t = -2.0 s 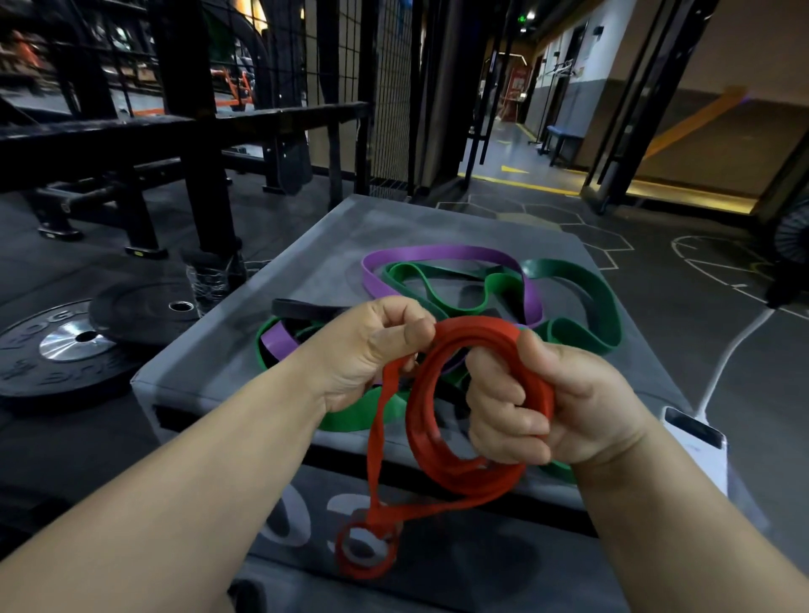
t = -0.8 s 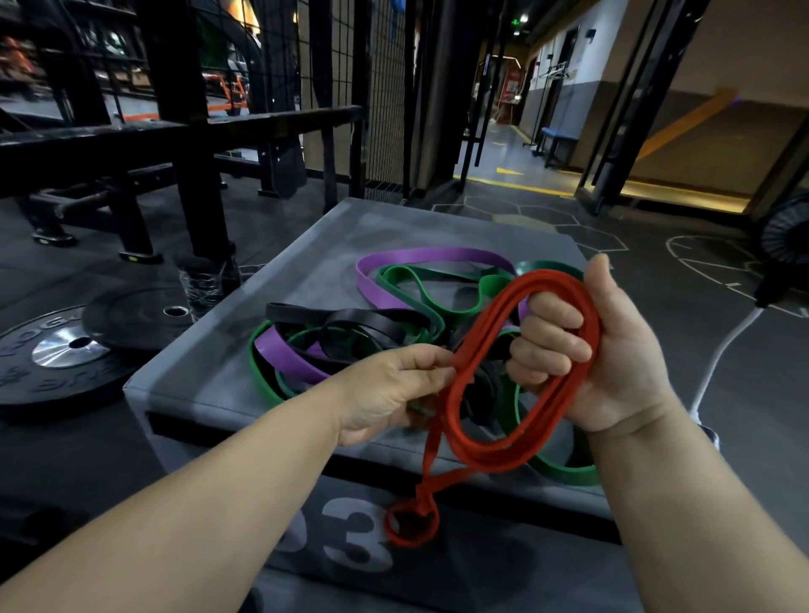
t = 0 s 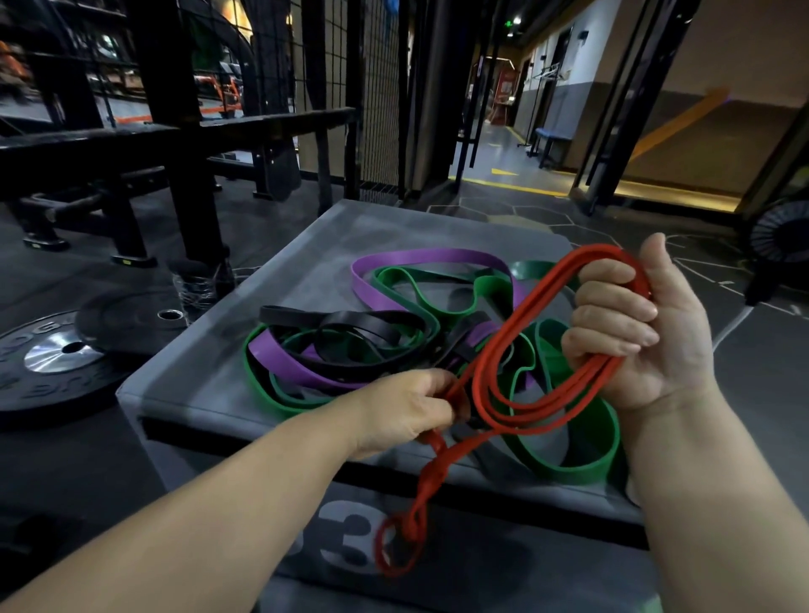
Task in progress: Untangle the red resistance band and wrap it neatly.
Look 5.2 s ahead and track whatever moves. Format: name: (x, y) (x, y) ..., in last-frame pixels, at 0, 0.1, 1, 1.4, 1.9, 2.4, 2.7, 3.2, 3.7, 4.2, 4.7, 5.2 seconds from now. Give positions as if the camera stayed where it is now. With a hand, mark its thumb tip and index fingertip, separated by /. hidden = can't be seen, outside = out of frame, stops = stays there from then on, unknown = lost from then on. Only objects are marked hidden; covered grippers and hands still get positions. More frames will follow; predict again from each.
red resistance band: (531, 367) (532, 367) (571, 347) (615, 338) (635, 333) hidden hidden hidden hidden (484, 402) (476, 407) (503, 399)
left hand: (457, 421)/(476, 413) (458, 425)/(468, 427) (386, 338)/(387, 339) (371, 391)/(365, 389) (388, 417)/(410, 408) unknown
right hand: (623, 234)/(593, 277) (625, 233)/(594, 276) (679, 248)/(652, 283) (747, 247)/(721, 282) (766, 241)/(737, 274) unknown

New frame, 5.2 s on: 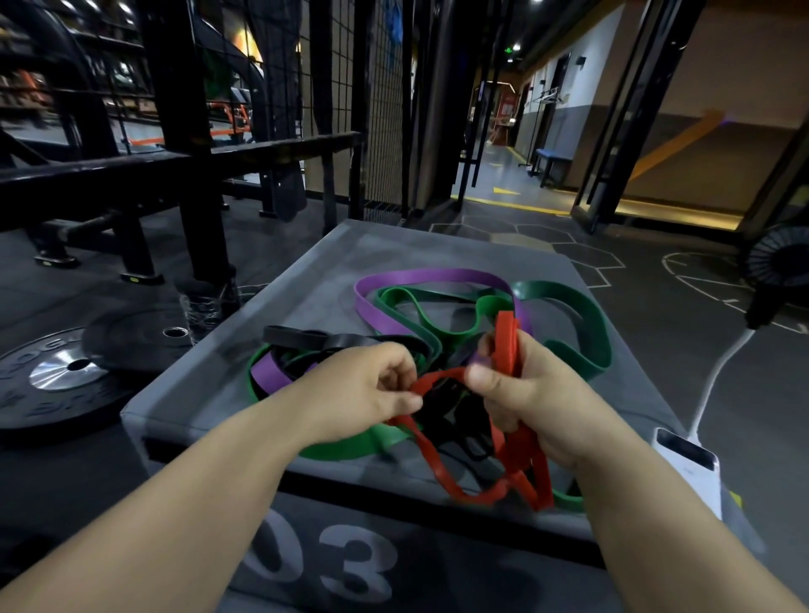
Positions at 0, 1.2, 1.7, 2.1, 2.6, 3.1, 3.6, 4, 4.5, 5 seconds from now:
red resistance band: (506, 423) (478, 421) (511, 400) (534, 372) (536, 365) (529, 359) (507, 367) (491, 386) (501, 389) (494, 387)
left hand: (423, 405)/(415, 393) (425, 353)/(439, 364) (433, 347)/(423, 371) (433, 398)/(427, 391) (413, 361)/(427, 356) (389, 318)/(396, 332) (416, 336)/(417, 327) (430, 379)/(421, 334) (439, 375)/(410, 367) (416, 333)/(417, 339)
right hand: (461, 374)/(488, 365) (500, 370)/(505, 416) (549, 320)/(557, 371) (595, 290)/(590, 331) (617, 295)/(619, 332) (593, 291)/(586, 331) (548, 301)/(547, 343) (524, 305)/(525, 351) (539, 308)/(541, 350) (524, 315)/(529, 358)

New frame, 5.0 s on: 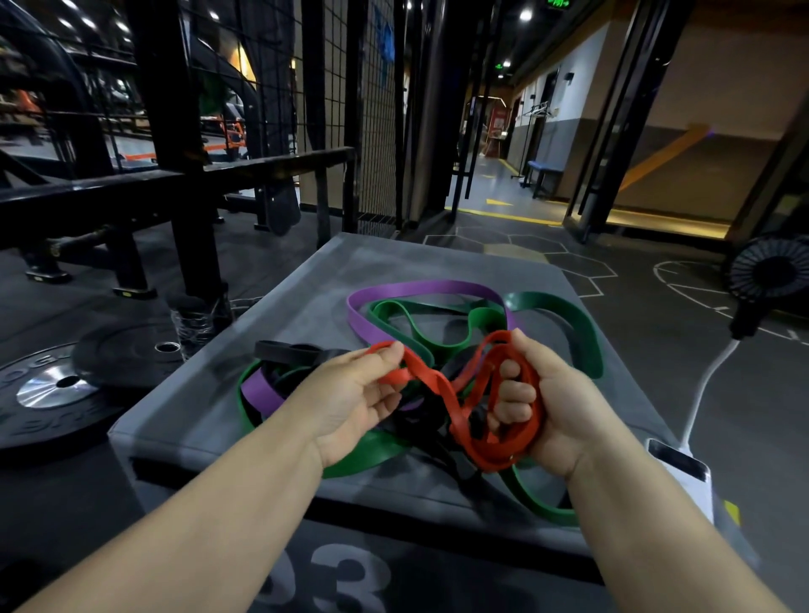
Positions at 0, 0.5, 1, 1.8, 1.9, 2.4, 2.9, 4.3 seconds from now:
red resistance band: (483, 402) (460, 423) (444, 411) (423, 463) (429, 477) (402, 454) (393, 454) (400, 444)
left hand: (405, 349)/(406, 354) (460, 391)/(453, 387) (469, 430)/(441, 391) (406, 412)/(403, 409) (409, 419)/(410, 419) (389, 425)/(393, 416) (396, 396)/(405, 391) (399, 367)/(387, 378)
right hand: (512, 328)/(516, 372) (450, 352)/(421, 383) (433, 354)/(417, 408) (416, 456)/(428, 362) (417, 467)/(408, 367) (405, 441)/(409, 385) (433, 406)/(423, 415) (437, 403)/(448, 399)

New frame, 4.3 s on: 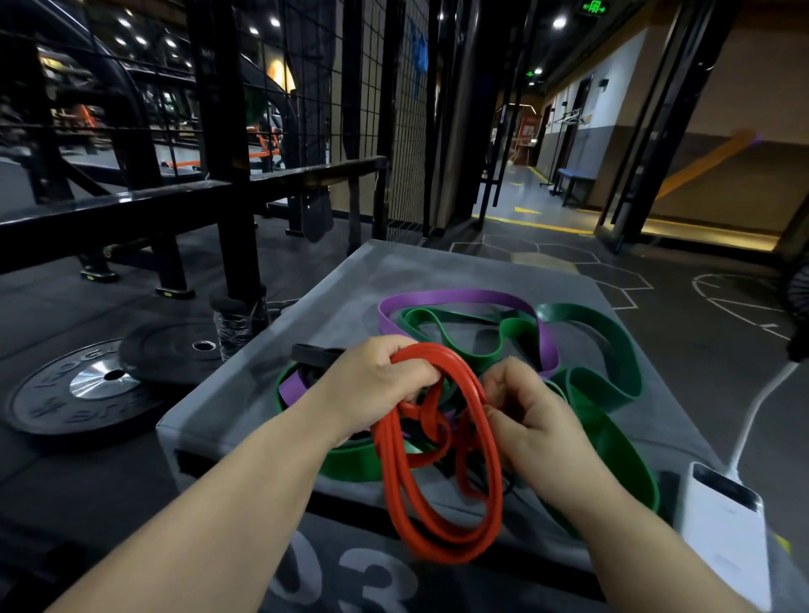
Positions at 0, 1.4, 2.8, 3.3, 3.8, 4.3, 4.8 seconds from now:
red resistance band: (439, 452) (465, 446) (481, 437) (483, 434) (478, 426) (437, 450) (240, 432)
left hand: (440, 376)/(427, 386) (470, 394)/(451, 358) (461, 395)/(482, 383) (454, 375)/(477, 418) (467, 409)/(466, 388) (427, 391)/(435, 394) (221, 361)/(254, 350)
right hand: (475, 414)/(488, 410) (470, 406)/(456, 393) (492, 396)/(470, 388) (500, 404)/(501, 398) (486, 389)/(492, 395) (445, 434)/(423, 401) (248, 365)/(210, 378)

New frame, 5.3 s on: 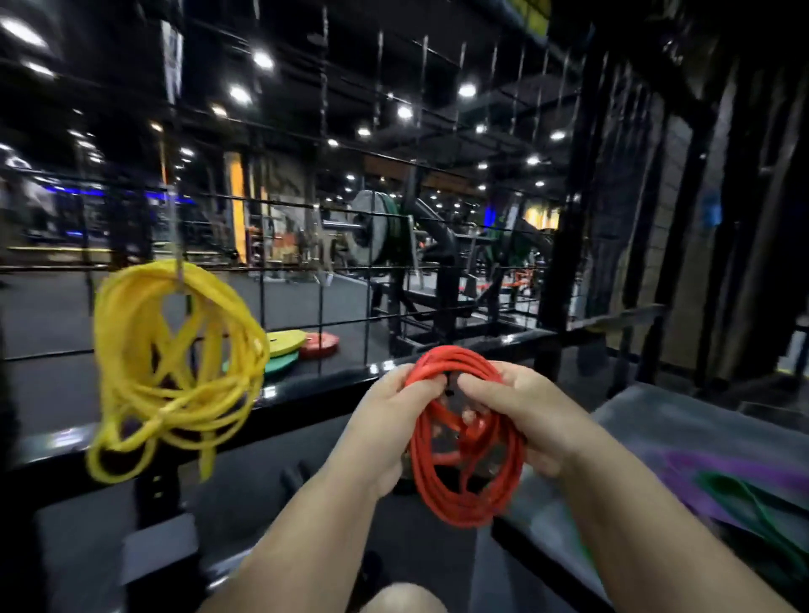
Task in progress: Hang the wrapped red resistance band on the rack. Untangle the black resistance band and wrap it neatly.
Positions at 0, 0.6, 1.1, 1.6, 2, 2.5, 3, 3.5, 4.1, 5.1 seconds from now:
red resistance band: (465, 434) (360, 357) (220, 315) (213, 321) (230, 355) (232, 341) (211, 351) (207, 346) (222, 332) hidden
black resistance band: (705, 508) (705, 508) (705, 508) (705, 508) (705, 508) (705, 508) (705, 508) (705, 508) (705, 508) (766, 586)
left hand: (441, 382)/(457, 379) (339, 302)/(331, 299) (146, 240)/(116, 226) (123, 259)/(105, 252) (167, 291)/(132, 299) (129, 256)/(144, 278) (173, 342)/(132, 333) (196, 425)/(141, 401) (379, 454)/(365, 471) (742, 529)/(702, 511)
right hand: (447, 383)/(445, 386) (316, 256)/(348, 305) (172, 200)/(195, 245) (142, 214)/(172, 262) (177, 258)/(227, 281) (196, 221)/(232, 264) (226, 306)/(242, 324) (220, 385)/(246, 398) (423, 413)/(416, 453) outside

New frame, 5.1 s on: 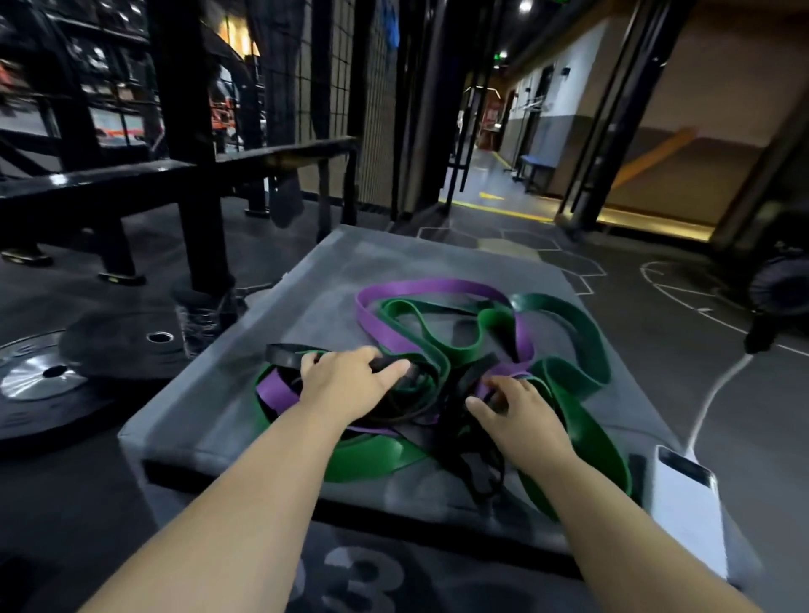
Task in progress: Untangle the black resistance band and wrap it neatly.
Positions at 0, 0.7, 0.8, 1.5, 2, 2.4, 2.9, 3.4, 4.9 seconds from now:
black resistance band: (423, 398) (445, 416) (456, 421) (532, 420) (491, 471) (473, 510) (439, 487) (403, 493) (459, 509)
left hand: (406, 357)/(378, 348) (476, 433)/(456, 416) (474, 445)/(462, 417) (389, 389)/(366, 348) (449, 383)/(434, 417) (492, 428)/(487, 456) (455, 418)/(465, 423) (448, 406)/(444, 419) (483, 545)/(471, 458)
right hand: (467, 395)/(486, 378) (472, 370)/(416, 408) (457, 388)/(428, 411) (596, 365)/(598, 343) (507, 424)/(509, 387) (446, 494)/(441, 457) (520, 397)/(514, 415) (519, 394)/(551, 370) (477, 411)/(483, 418)

